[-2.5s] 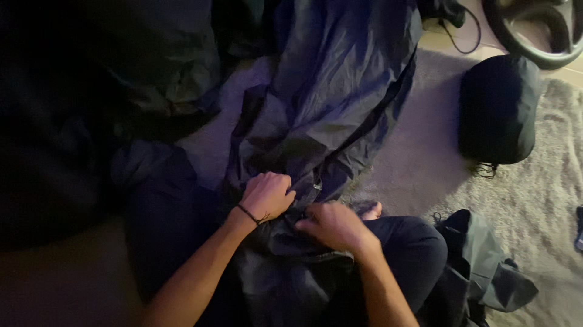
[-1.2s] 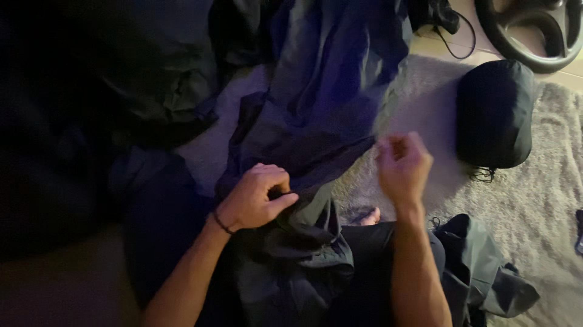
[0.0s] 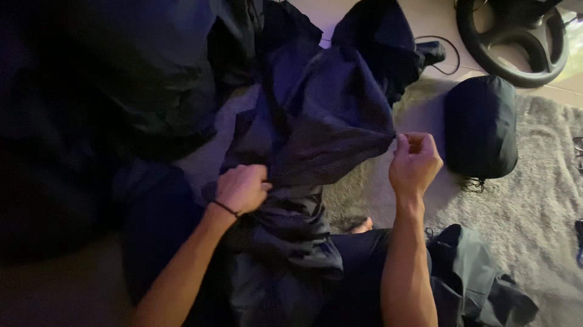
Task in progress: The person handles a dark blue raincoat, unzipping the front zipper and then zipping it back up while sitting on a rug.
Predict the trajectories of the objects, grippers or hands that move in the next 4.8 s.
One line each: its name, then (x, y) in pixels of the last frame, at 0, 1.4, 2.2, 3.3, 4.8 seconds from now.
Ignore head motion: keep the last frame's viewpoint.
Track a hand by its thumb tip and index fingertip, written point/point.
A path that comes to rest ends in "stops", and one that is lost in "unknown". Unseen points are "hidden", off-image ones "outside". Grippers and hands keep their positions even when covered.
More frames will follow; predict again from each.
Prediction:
left hand: (268, 186)/(261, 187) (324, 147)/(304, 137) (337, 187)/(321, 189) (332, 198)/(317, 178) (366, 184)/(370, 165)
right hand: (400, 138)/(402, 141) (299, 175)/(301, 176) (331, 172)/(336, 172) (413, 145)/(411, 146) (370, 183)/(366, 182)

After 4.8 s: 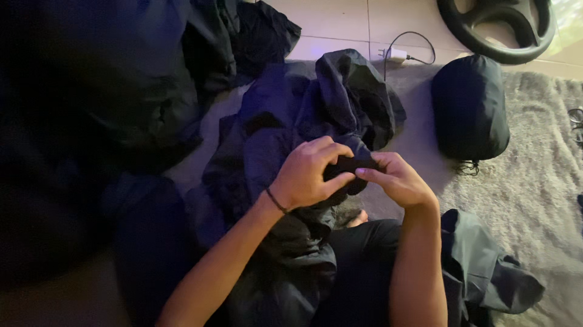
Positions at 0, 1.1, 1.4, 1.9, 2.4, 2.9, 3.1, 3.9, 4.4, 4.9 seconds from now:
dark blue raincoat: (282, 159) (286, 159) (286, 157) (317, 165) (295, 169) (278, 165) (287, 167) (287, 164) (285, 166) (283, 167)
left hand: (348, 177)/(351, 157) (347, 168)/(342, 172) (351, 170)/(345, 173) (322, 191)/(310, 162) (275, 196)/(262, 177) (258, 170)/(234, 158) (280, 202)/(259, 183) (289, 210)/(280, 182) (280, 192)/(277, 205) (285, 214)/(270, 194)
right hand: (357, 176)/(353, 174) (360, 159)/(353, 167) (365, 159)/(358, 170) (408, 120)/(413, 109) (343, 184)/(340, 139) (372, 112)/(417, 79) (366, 134)/(364, 133) (333, 142)/(328, 163) (299, 195)/(296, 202) (304, 213)/(312, 208)

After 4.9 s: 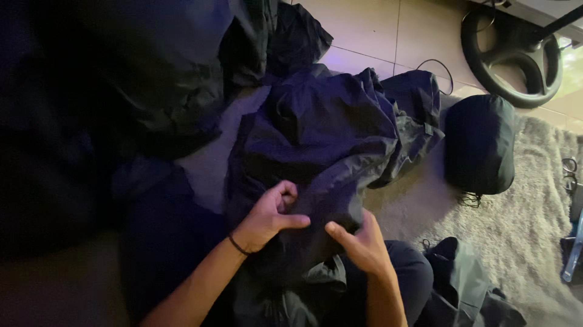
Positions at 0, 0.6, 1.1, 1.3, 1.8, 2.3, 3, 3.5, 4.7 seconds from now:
left hand: (309, 222)/(295, 199) (290, 193)/(289, 183) (305, 222)/(284, 217) (290, 204)/(289, 195) (297, 208)/(303, 202) (295, 189)/(301, 197) (296, 194)/(300, 192) (285, 187)/(290, 183) (294, 191)/(300, 175)
right hand: (328, 224)/(333, 219) (331, 230)/(326, 231) (335, 214)/(346, 233) (310, 235)/(315, 229) (329, 218)/(330, 233) (316, 230)/(322, 229) (304, 229)/(319, 233) (317, 218)/(326, 223) (328, 209)/(336, 227)

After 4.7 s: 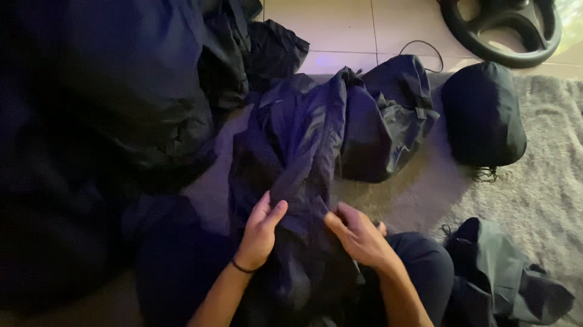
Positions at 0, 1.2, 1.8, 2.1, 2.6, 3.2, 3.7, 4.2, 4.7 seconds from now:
left hand: (285, 201)/(291, 184) (287, 202)/(296, 196) (291, 205)/(288, 201) (306, 206)/(303, 206) (301, 203)/(300, 215) (312, 213)/(310, 224) (287, 203)/(296, 196) (309, 218)/(312, 217) (280, 214)/(284, 198)
right hand: (325, 213)/(337, 229) (319, 222)/(329, 232) (329, 207)/(337, 226) (322, 216)/(335, 229) (321, 212)/(333, 228) (328, 213)/(332, 221) (332, 206)/(335, 226) (330, 204)/(328, 217) (304, 226)/(305, 219)

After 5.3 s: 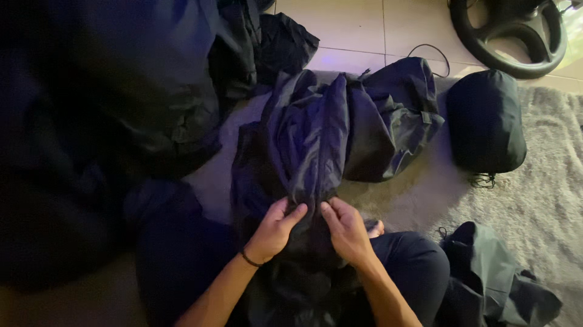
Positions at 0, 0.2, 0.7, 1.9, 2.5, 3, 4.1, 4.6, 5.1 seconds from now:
left hand: (308, 202)/(316, 198) (292, 193)/(299, 183) (301, 202)/(301, 186) (303, 200)/(306, 192) (302, 177)/(301, 191) (297, 193)/(301, 183) (296, 187)/(304, 182) (299, 189)/(304, 180) (305, 191)/(312, 183)
right hand: (326, 206)/(324, 219) (331, 202)/(338, 214) (333, 203)/(334, 213) (330, 196)/(332, 209) (334, 201)/(335, 217) (347, 194)/(342, 205) (352, 194)/(353, 202) (356, 194)/(354, 202) (344, 198)/(349, 205)

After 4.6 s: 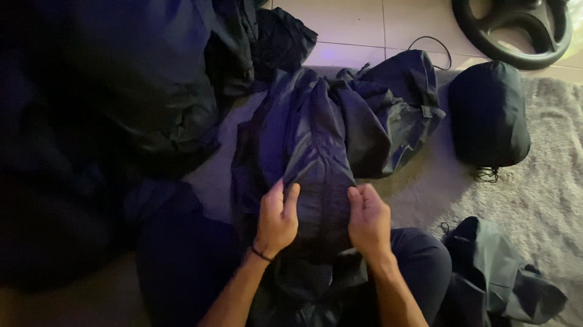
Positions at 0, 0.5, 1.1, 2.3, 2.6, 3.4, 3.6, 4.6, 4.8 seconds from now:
left hand: (295, 187)/(300, 176) (302, 188)/(309, 180) (282, 194)/(287, 173) (291, 206)/(298, 192) (296, 195)/(295, 188) (296, 182)/(301, 193) (294, 185)/(294, 177) (288, 179)/(298, 180) (291, 181)/(297, 181)
right hand: (354, 189)/(352, 198) (341, 194)/(347, 201) (334, 202)/(347, 206) (341, 207)/(346, 192) (336, 190)/(332, 197) (346, 186)/(349, 208) (339, 186)/(336, 201) (342, 191)/(355, 210) (342, 190)/(355, 210)

